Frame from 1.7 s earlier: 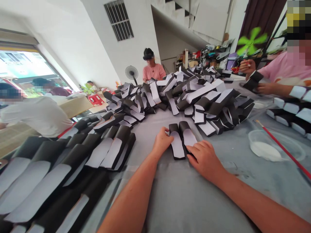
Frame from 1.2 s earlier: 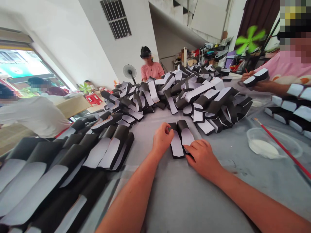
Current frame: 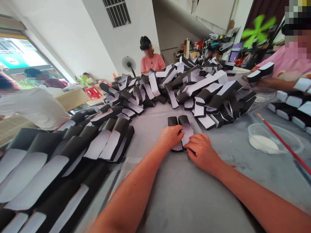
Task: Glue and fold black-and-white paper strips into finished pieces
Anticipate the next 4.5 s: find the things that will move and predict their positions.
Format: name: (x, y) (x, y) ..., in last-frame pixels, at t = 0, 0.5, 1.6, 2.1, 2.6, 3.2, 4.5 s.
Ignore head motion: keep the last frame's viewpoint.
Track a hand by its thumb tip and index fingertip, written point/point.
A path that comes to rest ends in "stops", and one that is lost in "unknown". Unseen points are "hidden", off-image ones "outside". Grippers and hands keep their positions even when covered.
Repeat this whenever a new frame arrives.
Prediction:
black-and-white folded paper piece: (175, 134) (175, 134) (179, 131) (179, 131) (179, 131) (179, 131) (191, 133)
black-and-white folded paper piece: (187, 131) (186, 132) (187, 136) (187, 136) (187, 136) (187, 136) (189, 147)
left hand: (182, 132)/(182, 130) (185, 134)/(182, 132) (180, 135)/(182, 130) (181, 135)/(182, 131) (183, 135)/(182, 131) (181, 135)/(182, 130) (187, 137)/(189, 133)
right hand: (188, 147)/(184, 150) (187, 147)/(182, 150) (188, 142)/(185, 141) (182, 154)/(179, 150) (181, 156)/(176, 153) (180, 156)/(176, 152) (197, 134)/(192, 132)

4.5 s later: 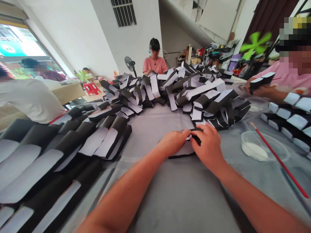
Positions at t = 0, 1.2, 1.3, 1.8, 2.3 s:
black-and-white folded paper piece: (185, 150) (188, 155) stops
left hand: (184, 139)/(186, 136) (187, 147)/(186, 150) (186, 147)/(186, 150) (184, 151)/(184, 150) (191, 147)/(188, 149)
right hand: (193, 137)/(189, 135) (192, 143)/(191, 148) stops

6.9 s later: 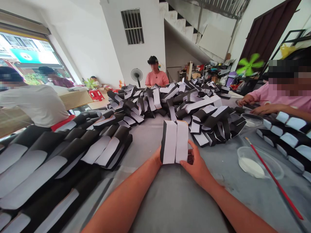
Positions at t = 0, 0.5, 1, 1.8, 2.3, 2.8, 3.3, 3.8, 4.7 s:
black-and-white folded paper piece: (169, 142) (169, 142) (169, 139) (185, 145) (189, 150) (190, 151) (190, 153) (189, 152) (180, 151)
black-and-white folded paper piece: (182, 142) (182, 142) (181, 141) (185, 162) (188, 165) (189, 166) (190, 171) (189, 170) (189, 164)
right hand: (182, 161)/(186, 141) (182, 161)/(186, 141) (182, 159)/(188, 140) (191, 153)/(186, 150) (195, 155)/(191, 160) (195, 156)/(192, 160) (194, 157)/(190, 160) (193, 156)/(190, 160) (186, 160)/(187, 165)

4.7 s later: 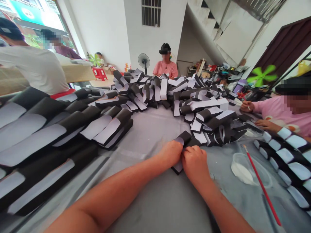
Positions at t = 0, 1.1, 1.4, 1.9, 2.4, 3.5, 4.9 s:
black-and-white folded paper piece: (177, 144) (181, 150) (182, 149) (179, 150) (177, 152) (179, 155) (181, 156)
black-and-white folded paper piece: (184, 159) (192, 148) (193, 147) (189, 145) stops
left hand: (178, 150)/(178, 154) (184, 166)/(191, 167) (190, 166)/(195, 166) (198, 159)/(201, 158) (206, 167)/(206, 153) (174, 136)/(176, 128) (176, 139)/(178, 129)
right hand: (183, 154)/(182, 158) (187, 157)/(188, 160) (190, 158)/(188, 161) (194, 155)/(190, 161) (192, 157)/(189, 160) (192, 156)/(187, 159) (191, 155)/(186, 158)

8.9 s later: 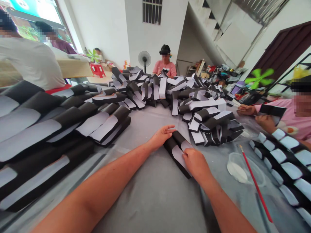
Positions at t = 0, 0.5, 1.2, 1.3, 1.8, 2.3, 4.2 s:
black-and-white folded paper piece: (178, 157) (177, 157) (177, 157) (177, 157) (178, 158) (178, 158) (166, 153)
black-and-white folded paper piece: (185, 146) (185, 147) (185, 146) (185, 146) (185, 147) (185, 148) (173, 141)
left hand: (174, 136)/(176, 127) (173, 136)/(176, 127) (174, 137)/(176, 129) (174, 137)/(176, 129) (175, 137)/(176, 129) (173, 130)/(173, 128) (162, 143)/(163, 142)
right hand: (185, 154)/(183, 159) (185, 154)/(182, 158) (185, 154)/(183, 159) (186, 154)/(183, 158) (185, 154)/(184, 159) (183, 154)/(184, 159) (170, 147)/(171, 154)

